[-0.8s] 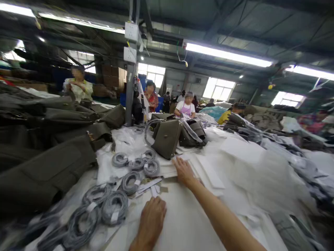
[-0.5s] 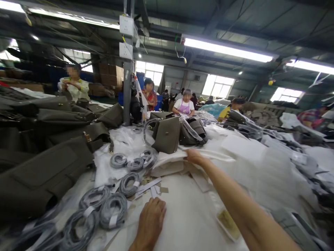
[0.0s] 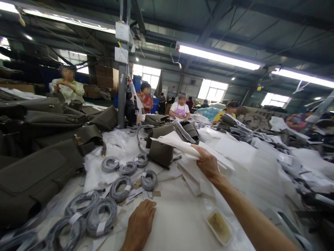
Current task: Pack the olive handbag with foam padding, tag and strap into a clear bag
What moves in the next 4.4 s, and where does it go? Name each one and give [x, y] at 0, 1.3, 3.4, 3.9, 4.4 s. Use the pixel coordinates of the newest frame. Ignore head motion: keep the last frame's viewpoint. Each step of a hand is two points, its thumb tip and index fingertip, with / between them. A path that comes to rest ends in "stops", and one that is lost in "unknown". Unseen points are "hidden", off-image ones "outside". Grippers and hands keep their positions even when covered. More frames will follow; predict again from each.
olive handbag: [161, 149] [161, 149] [169, 119] hidden hidden
stack of white foam sheets: [189, 149] [206, 171] stops
small tray with yellow pad: [219, 227] [220, 221] [229, 219] stops
coiled strap in plastic wrap: [149, 180] [149, 180] [149, 180] [146, 179] [139, 177]
left hand: [152, 207]/[156, 206] [156, 208]/[156, 200] [147, 204]/[153, 196] [155, 192]/[160, 183] [144, 185]/[143, 179]
right hand: [198, 155]/[191, 145] [218, 233]/[217, 210] [190, 110]/[190, 108] unknown

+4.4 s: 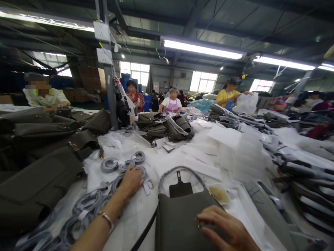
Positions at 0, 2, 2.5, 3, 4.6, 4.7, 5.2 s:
coiled strap in plastic wrap: [138, 172] [108, 177] stops
coiled strap in plastic wrap: [120, 183] [108, 177] [108, 177] hidden hidden hidden hidden
left hand: [143, 179]/[142, 174] [146, 182]/[143, 181] [141, 163]/[143, 158] [129, 162]/[128, 160] [144, 168]/[142, 163] [140, 177]/[140, 173] [128, 190]/[130, 188]

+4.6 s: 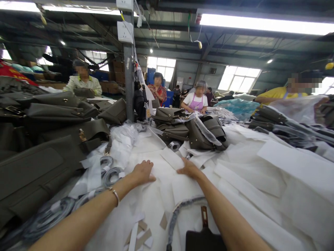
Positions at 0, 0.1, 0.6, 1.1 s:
left hand: [153, 179]/[152, 170] [147, 191]/[147, 185] [127, 209]/[131, 206] [142, 176]/[142, 168]

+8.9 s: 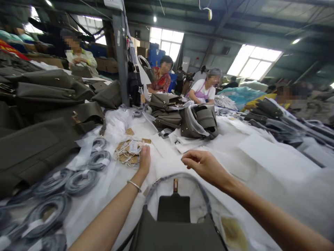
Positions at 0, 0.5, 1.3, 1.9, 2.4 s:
olive handbag: [176, 234] outside outside outside [157, 250]
left hand: [151, 146]/[149, 144] outside/[143, 224] outside outside outside
right hand: [184, 161]/[183, 166] outside outside outside outside

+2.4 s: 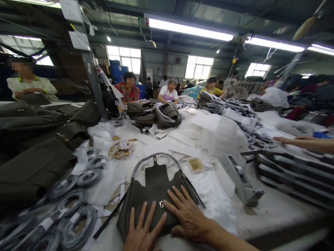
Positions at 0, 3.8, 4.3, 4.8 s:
thin white foam sheet: hidden [222, 132] [189, 141] [165, 198]
right hand: [175, 228]/[164, 202] [210, 140]/[213, 138] [190, 165]/[190, 170] [169, 223]/[162, 222]

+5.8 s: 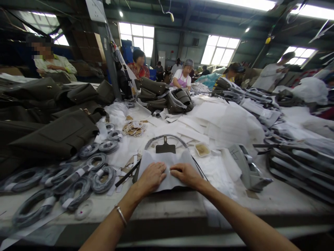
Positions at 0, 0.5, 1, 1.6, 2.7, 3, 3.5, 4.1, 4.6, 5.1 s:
left hand: [164, 176]/[166, 167] [169, 176]/[170, 171] [168, 176]/[170, 176] [164, 160]/[163, 162] [163, 159]/[161, 162] [152, 160]/[159, 155] [167, 175]/[173, 181] [167, 189]/[173, 182] [168, 190]/[172, 183] [163, 190]/[173, 184]
right hand: [171, 172]/[168, 171] [172, 175]/[170, 172] [172, 172]/[170, 176] [167, 161]/[167, 164] [178, 144]/[171, 146] [167, 156]/[171, 164] [165, 162]/[170, 165] [170, 176]/[166, 176] [169, 178]/[167, 178] [170, 178]/[170, 179]

